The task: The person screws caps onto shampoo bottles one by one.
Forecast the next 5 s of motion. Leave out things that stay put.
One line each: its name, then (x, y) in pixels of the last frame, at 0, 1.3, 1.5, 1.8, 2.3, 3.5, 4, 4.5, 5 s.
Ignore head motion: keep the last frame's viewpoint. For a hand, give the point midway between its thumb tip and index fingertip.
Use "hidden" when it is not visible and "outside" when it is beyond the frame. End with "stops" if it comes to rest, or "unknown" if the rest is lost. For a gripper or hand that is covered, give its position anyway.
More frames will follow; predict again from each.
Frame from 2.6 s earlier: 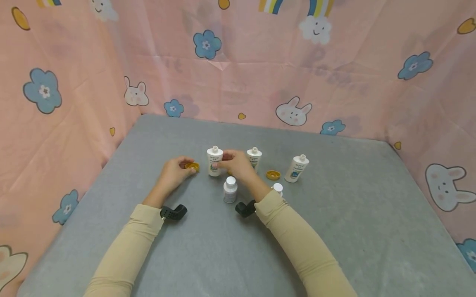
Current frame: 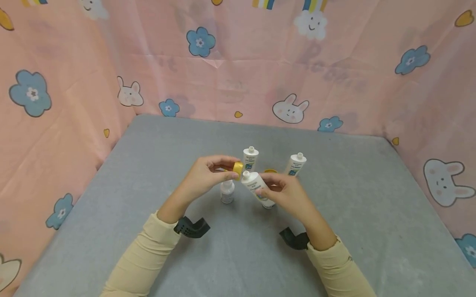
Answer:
white shampoo bottle: (257, 189) (259, 197) stops
yellow bottle cap: (238, 170) (245, 182) (244, 184) stops
left hand: (246, 169) (252, 183) (252, 185) (251, 187) (252, 182) stops
right hand: (262, 184) (260, 193) stops

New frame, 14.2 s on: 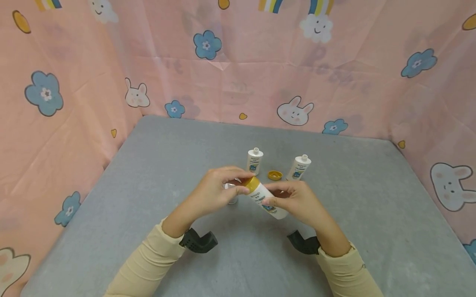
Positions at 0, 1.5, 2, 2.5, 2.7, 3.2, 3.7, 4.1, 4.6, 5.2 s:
white shampoo bottle: (268, 201) (267, 203) (267, 205) (266, 200) (265, 198) (262, 196) (241, 170) (220, 148) (209, 152) (208, 156)
yellow bottle cap: (252, 184) (252, 185) (252, 185) (253, 178) (252, 175) (252, 175) (231, 150) (215, 132) (208, 137) (207, 142)
left hand: (259, 183) (259, 184) (260, 184) (259, 178) (261, 177) (260, 176) (239, 152) (223, 134) (216, 138) (215, 142)

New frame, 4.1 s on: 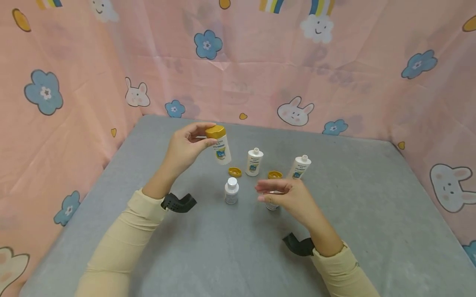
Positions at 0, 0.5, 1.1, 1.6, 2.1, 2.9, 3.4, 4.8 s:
white shampoo bottle: (221, 148) (210, 151) stops
yellow bottle cap: (216, 132) (208, 137) (207, 142) stops
white shampoo bottle: (254, 163) (254, 163) (254, 163) (254, 163) (254, 163) (256, 162) (257, 164) (269, 173)
yellow bottle cap: (235, 172) (235, 172) (235, 172) (235, 172) (235, 172) (236, 172) (236, 172) (240, 158)
left hand: (223, 134) (216, 138) (215, 142) (224, 140) (244, 161) (244, 169) (244, 169) (247, 160)
right hand: (264, 191) (264, 191) (268, 186) (278, 160) (271, 153) (263, 158) (264, 161) (276, 168)

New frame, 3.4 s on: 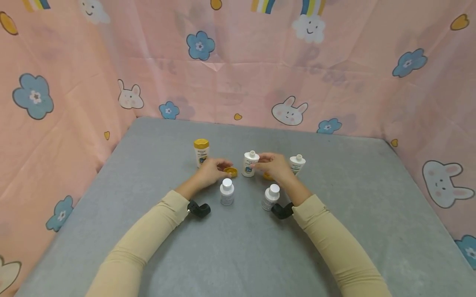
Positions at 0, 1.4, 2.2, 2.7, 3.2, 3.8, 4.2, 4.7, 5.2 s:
white shampoo bottle: (250, 164) (261, 173) (260, 191) (259, 195) (262, 202) (261, 206) stops
yellow bottle cap: (231, 172) (233, 159) (237, 166) (240, 171) (244, 183) (246, 192) stops
left hand: (239, 170) (241, 161) (243, 165) (246, 170) (250, 182) (252, 191) stops
right hand: (259, 161) (270, 168) (265, 182) (261, 186) (260, 194) (258, 199) stops

